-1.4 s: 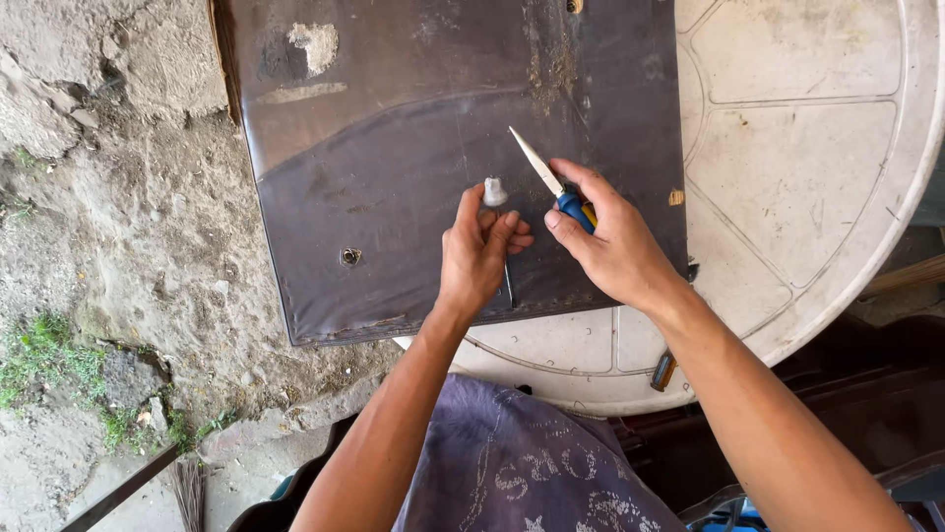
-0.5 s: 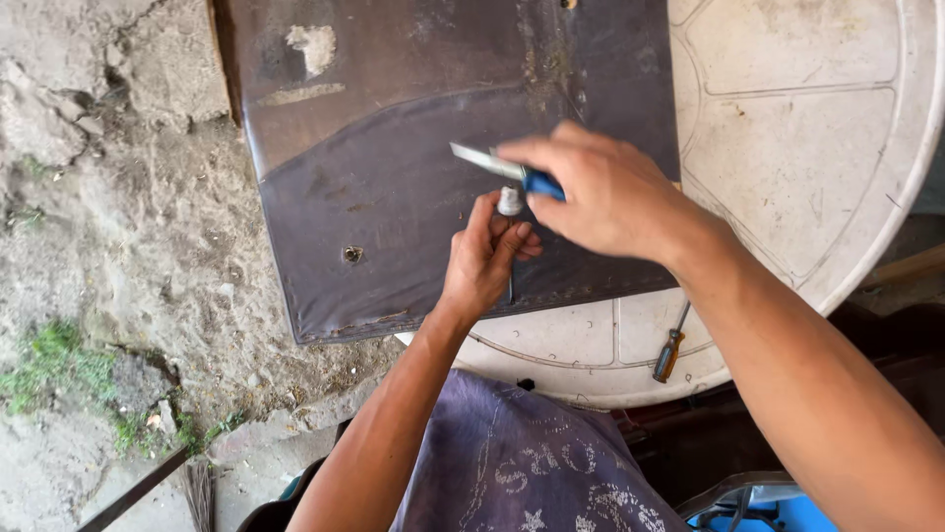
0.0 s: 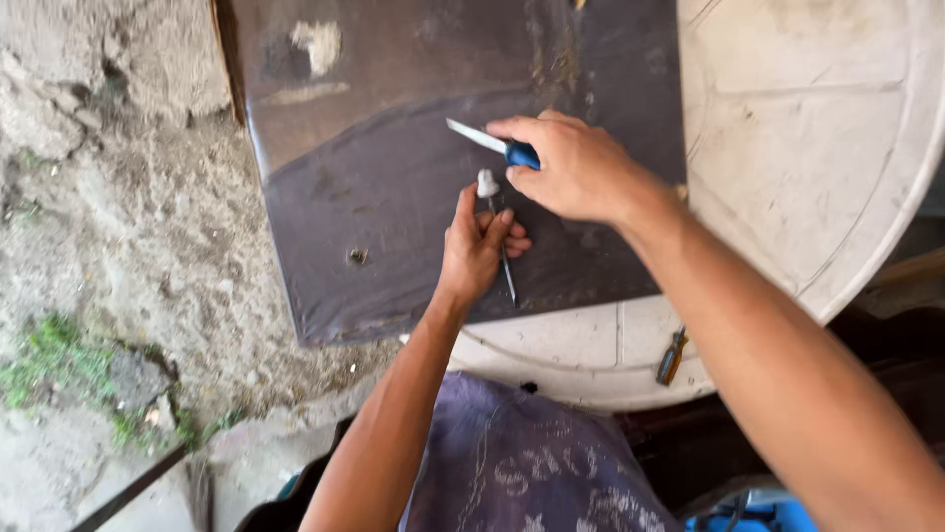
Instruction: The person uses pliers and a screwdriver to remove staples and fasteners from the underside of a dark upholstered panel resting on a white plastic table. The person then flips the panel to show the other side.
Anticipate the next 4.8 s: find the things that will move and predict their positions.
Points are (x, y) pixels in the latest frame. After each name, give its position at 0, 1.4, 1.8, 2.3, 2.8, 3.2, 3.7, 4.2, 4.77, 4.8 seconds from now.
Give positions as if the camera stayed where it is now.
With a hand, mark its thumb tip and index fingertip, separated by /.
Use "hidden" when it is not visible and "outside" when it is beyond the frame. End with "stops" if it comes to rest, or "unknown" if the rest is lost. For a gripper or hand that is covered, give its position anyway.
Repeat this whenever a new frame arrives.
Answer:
blue and yellow needle-nose pliers: (512, 151) (590, 203) (462, 164) (493, 183) (568, 180) (585, 337) (579, 363) (569, 363) (588, 370) (591, 368)
screwdriver with white stub handle: (499, 236) (503, 259) (501, 257) (510, 247) (521, 225) (518, 229) (459, 246) (458, 247) (477, 261) (478, 265)
left hand: (512, 218)/(495, 187) (511, 238)/(497, 203) (506, 237)/(494, 203) (523, 229)/(517, 204) (534, 216)/(535, 208) (526, 205)/(531, 201) (461, 214)/(474, 208) (461, 217)/(474, 212) (489, 256)/(489, 260) (490, 264)/(489, 267)
right hand: (518, 178)/(497, 132) (578, 230)/(583, 164) (467, 183)/(422, 135) (510, 198)/(473, 173) (557, 206)/(552, 156) (584, 367)/(561, 331) (587, 380)/(554, 363) (559, 370)/(540, 361) (586, 375)/(579, 338) (590, 376)/(583, 337)

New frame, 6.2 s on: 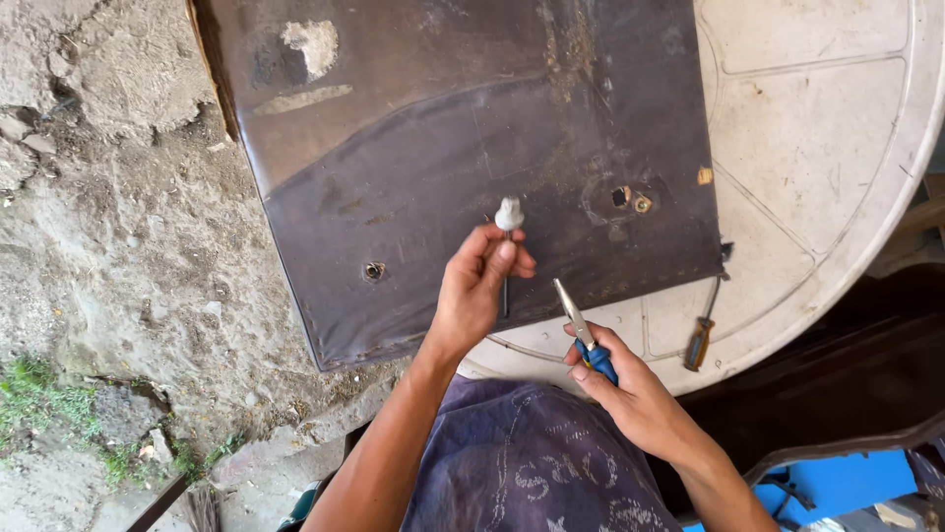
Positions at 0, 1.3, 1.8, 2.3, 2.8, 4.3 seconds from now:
blue and yellow needle-nose pliers: (589, 346) (585, 287) (591, 204) (544, 223) (507, 239) (565, 180)
screwdriver with white stub handle: (506, 256) (505, 272) (506, 286) (496, 275) (494, 259) (503, 275)
left hand: (514, 245)/(524, 239) (510, 277)/(511, 264) (509, 282)/(513, 274) (500, 275)/(503, 265) (501, 266)/(503, 261) (511, 275)/(513, 267)
right hand: (576, 373)/(567, 332) (582, 329)/(584, 239) (570, 235)/(575, 147) (554, 256)/(516, 189) (532, 268)/(486, 231) (536, 209)/(524, 125)

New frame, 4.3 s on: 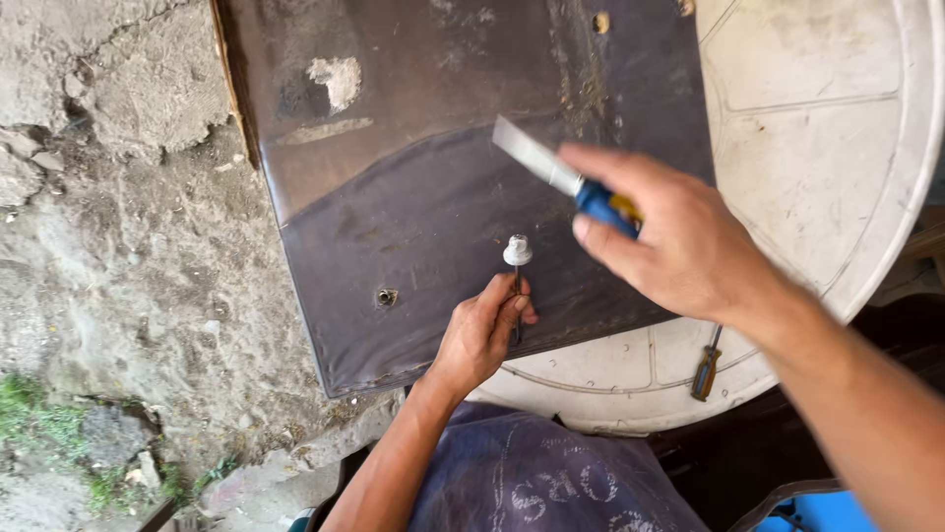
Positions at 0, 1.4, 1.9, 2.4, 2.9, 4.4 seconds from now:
blue and yellow needle-nose pliers: (588, 194) (630, 158) (541, 234) (544, 208) (616, 319) (643, 219)
screwdriver with white stub handle: (517, 288) (525, 285) (516, 283) (513, 275) (517, 273) (575, 384)
left hand: (525, 288)/(526, 281) (530, 296)/(529, 291) (524, 280)/(526, 275) (526, 274)/(530, 280) (525, 288)/(531, 285) (333, 306)/(329, 302)
right hand: (558, 221)/(548, 140) (598, 198)/(621, 107) (530, 252)/(513, 189) (536, 232)/(530, 170) (618, 343)/(593, 308) (590, 430)/(579, 382)

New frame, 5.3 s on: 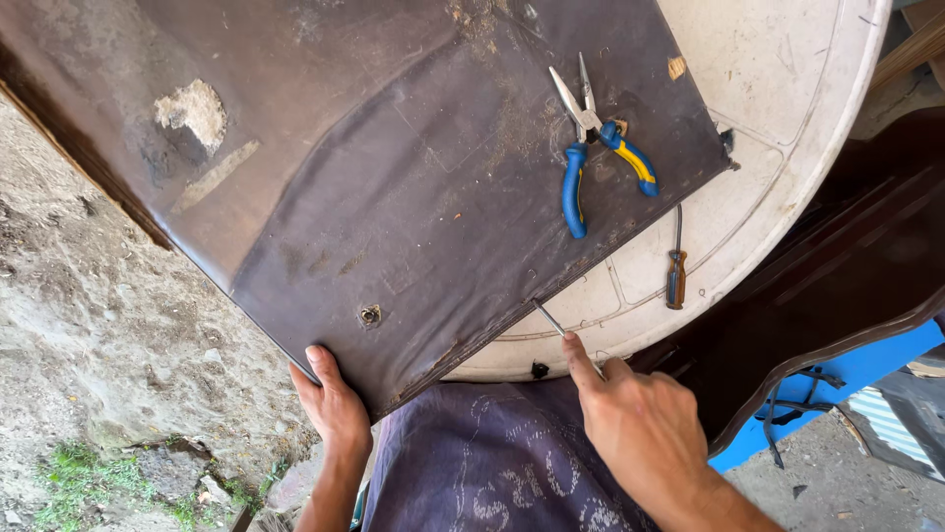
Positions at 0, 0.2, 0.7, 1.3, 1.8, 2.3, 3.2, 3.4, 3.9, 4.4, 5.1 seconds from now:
blue and yellow needle-nose pliers: (594, 142) (594, 142) (594, 142) (594, 142) (594, 142) (594, 142) (594, 142) (594, 142) (591, 145) (581, 349) (572, 354)
screwdriver with white stub handle: (570, 338) (563, 342) (563, 327) (574, 344) (572, 331) (568, 336) (618, 305) (601, 303) (574, 299) stops
right hand: (599, 388)/(570, 328) (584, 397)/(563, 338) (566, 353)/(567, 327) (586, 368)/(585, 343) (581, 367)/(584, 322) (576, 372)/(570, 332) (614, 336)/(609, 311) (610, 318)/(630, 282) (577, 187)/(602, 125) (602, 383)/(558, 338) (596, 386)/(551, 352)

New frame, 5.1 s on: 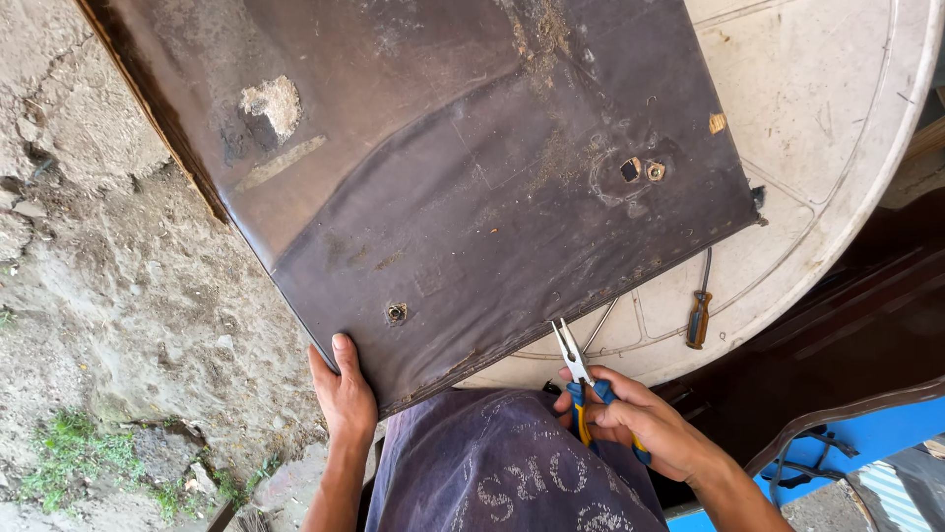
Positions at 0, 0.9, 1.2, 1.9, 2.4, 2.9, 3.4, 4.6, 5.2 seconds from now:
blue and yellow needle-nose pliers: (585, 387) (592, 391) (605, 384) (590, 383) (583, 389) (593, 393) (596, 390) (610, 366) (767, 260)
dark upholstered panel: (436, 163) (430, 163) (428, 165) (419, 164) (432, 163) (427, 165) (427, 162) (415, 154) (397, 126)
left hand: (338, 338)/(327, 334) (337, 339)/(329, 332) (333, 338)/(329, 331) (334, 339)/(327, 334) (335, 337)/(329, 332) (334, 335)/(328, 330) (334, 337)/(329, 331) (453, 368)/(415, 320) (510, 362)/(520, 326)
right hand: (605, 423)/(563, 383) (588, 415)/(572, 388) (598, 409)/(588, 398) (564, 389)/(578, 391) (569, 407)/(561, 377) (582, 409)/(566, 397) (587, 410)/(572, 403) (588, 380)/(587, 352) (739, 253)/(755, 232)

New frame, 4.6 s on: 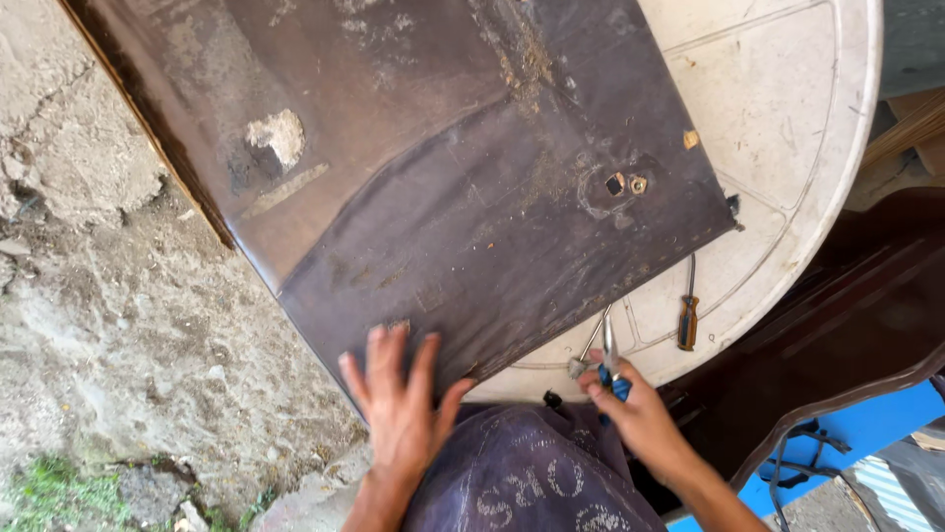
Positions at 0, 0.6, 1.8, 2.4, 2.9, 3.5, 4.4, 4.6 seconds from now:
blue and yellow needle-nose pliers: (613, 372) (748, 265) (692, 249) (717, 228) (711, 210) stops
screwdriver with white stub handle: (591, 340) (591, 340) (591, 340) (591, 340) (591, 340) (591, 340) (651, 335) (668, 308)
dark upholstered panel: (421, 177) (404, 151) (384, 114) (460, 67) (496, 58) (502, 54) (501, 53) (482, 60)
left hand: (464, 381)/(426, 335) (519, 372)/(527, 337) (488, 370)/(485, 328) (673, 204)/(686, 161) (699, 181)/(670, 179) (711, 174)/(661, 186) (675, 187)/(680, 168) (634, 232)/(640, 209)
right hand: (593, 387)/(590, 360) (728, 259)/(740, 238) (692, 249)/(689, 233) (721, 225)/(743, 194) (740, 199)/(744, 181) (706, 249)/(705, 249) (679, 334)/(661, 336) (715, 316)/(691, 320)

